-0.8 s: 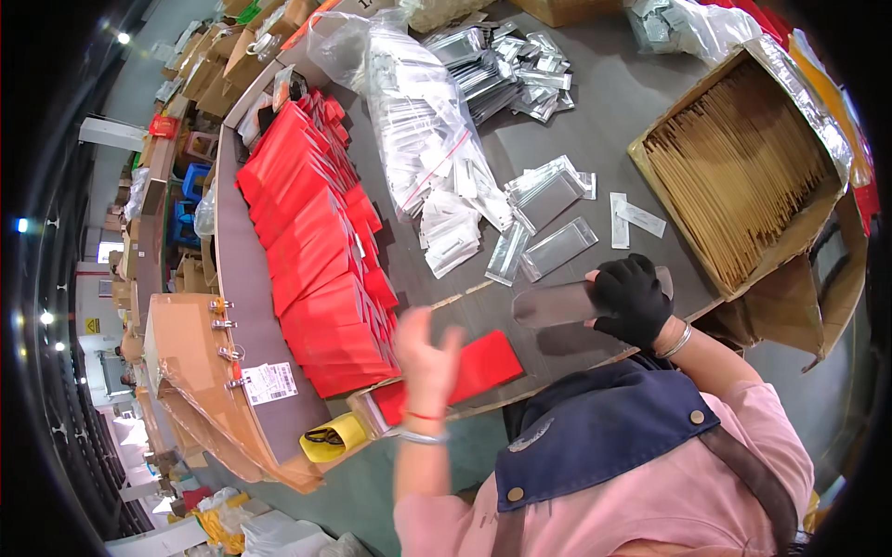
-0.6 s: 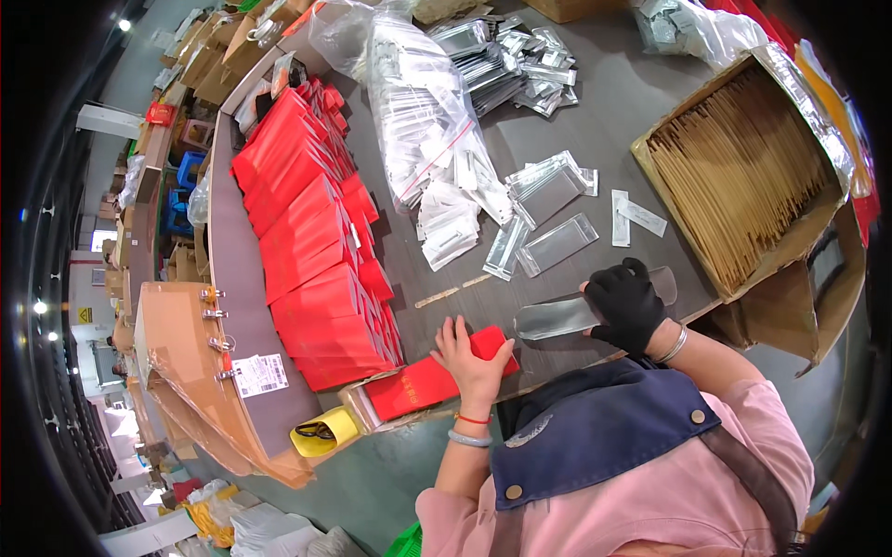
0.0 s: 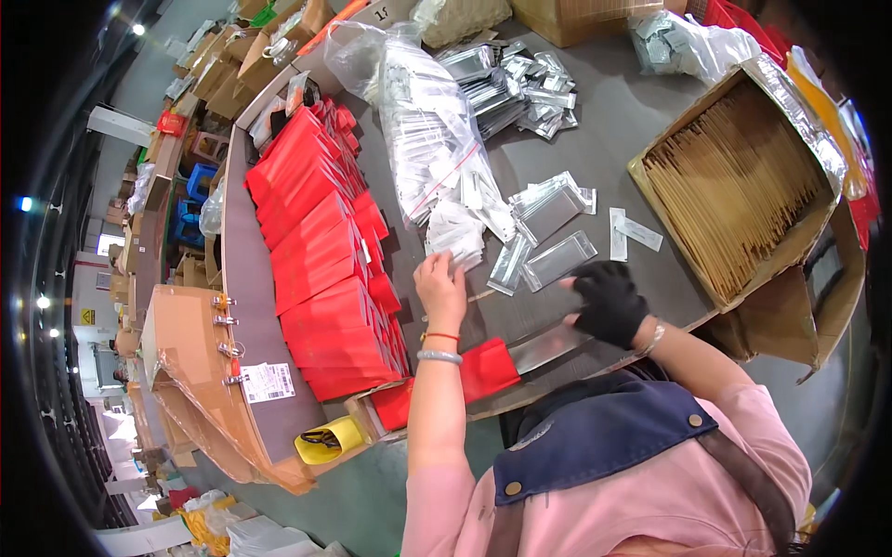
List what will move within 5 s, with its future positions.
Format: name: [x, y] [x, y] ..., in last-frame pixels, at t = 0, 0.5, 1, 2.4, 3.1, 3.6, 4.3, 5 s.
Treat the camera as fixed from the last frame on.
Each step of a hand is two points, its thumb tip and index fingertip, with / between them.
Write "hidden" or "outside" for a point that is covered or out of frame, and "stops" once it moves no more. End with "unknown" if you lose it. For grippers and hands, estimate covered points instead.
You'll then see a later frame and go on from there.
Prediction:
flat metal insertion guide: [557, 340] [567, 334] [567, 334] [568, 319] [583, 321] [568, 323] stops
red paper sleeve: [461, 379] [461, 379] [461, 379] [435, 369] hidden hidden hidden hidden
red paper sleeve: hidden hidden hidden hidden [435, 376] [455, 372] stops
clear silvery packet: [560, 260] [567, 254] [573, 278] hidden hidden hidden hidden hidden
clear silvery packet: hidden hidden [556, 256] [556, 256] [556, 256] [556, 256] [562, 277] hidden
left hand: [466, 272]/[448, 255] [548, 267]/[540, 255] [559, 299]/[548, 288] [516, 360]/[520, 347] [514, 355]/[462, 328] [466, 285]/[456, 273] [560, 295]/[544, 284] [535, 363]/[521, 322]
right hand: [572, 322]/[568, 285] [717, 242]/[723, 228] [738, 231]/[741, 220] [573, 347]/[566, 307] [578, 353]/[570, 312] [622, 275]/[627, 242] [739, 234]/[745, 223] [600, 301]/[599, 291]

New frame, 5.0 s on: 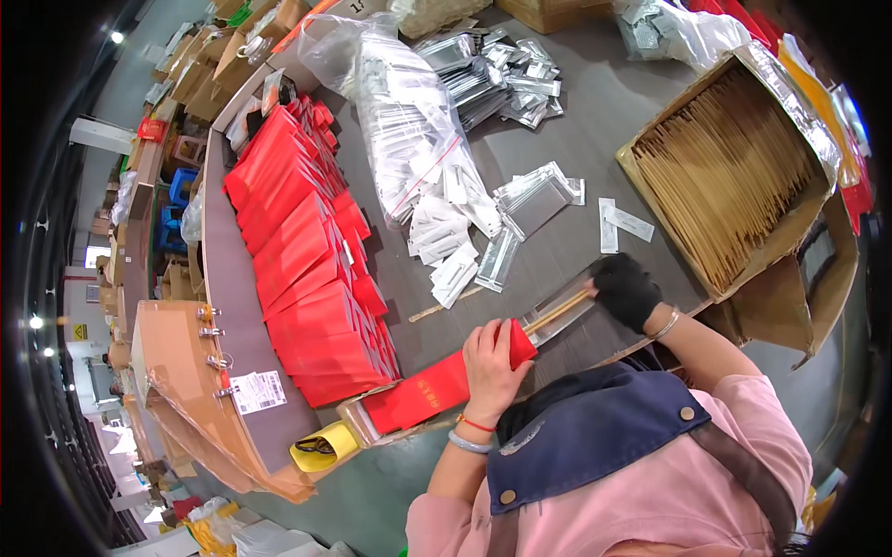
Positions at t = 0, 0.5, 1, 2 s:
red paper sleeve: [443, 384] [425, 379] hidden hidden
left hand: [526, 361]/[510, 320] [503, 362]/[508, 341] [504, 356]/[451, 333] [595, 238]/[584, 221]
right hand: [590, 294]/[588, 284] [569, 344]/[561, 302] [575, 341]/[570, 297] [714, 225]/[723, 212]

